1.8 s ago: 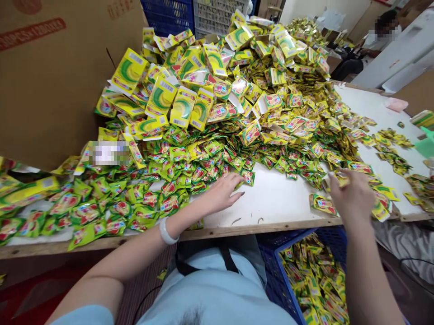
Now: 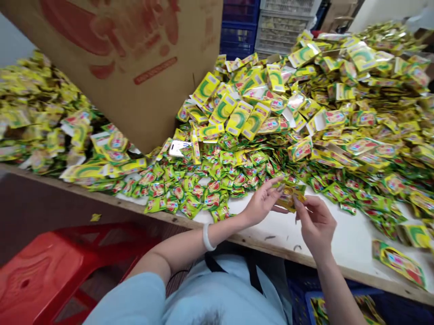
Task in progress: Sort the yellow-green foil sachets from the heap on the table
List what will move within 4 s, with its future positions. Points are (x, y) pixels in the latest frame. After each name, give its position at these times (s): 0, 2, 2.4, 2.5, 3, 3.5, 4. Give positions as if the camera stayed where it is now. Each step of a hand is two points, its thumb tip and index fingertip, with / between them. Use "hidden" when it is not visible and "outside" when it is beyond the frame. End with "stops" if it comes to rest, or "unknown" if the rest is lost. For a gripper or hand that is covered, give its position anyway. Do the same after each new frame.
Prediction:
bunch of yellow-green foil sachets: (290, 194) hidden (352, 197) (334, 192) (301, 208) hidden hidden
small yellow-green carton with white flap: hidden hidden (289, 194) (288, 202) (279, 208) (281, 220) hidden
right hand: (295, 203)/(297, 207) (298, 206)/(295, 207) (343, 198)/(341, 192) (332, 196)/(330, 191) (301, 213)/(292, 207) (292, 231)/(284, 233) (305, 187)/(309, 179)

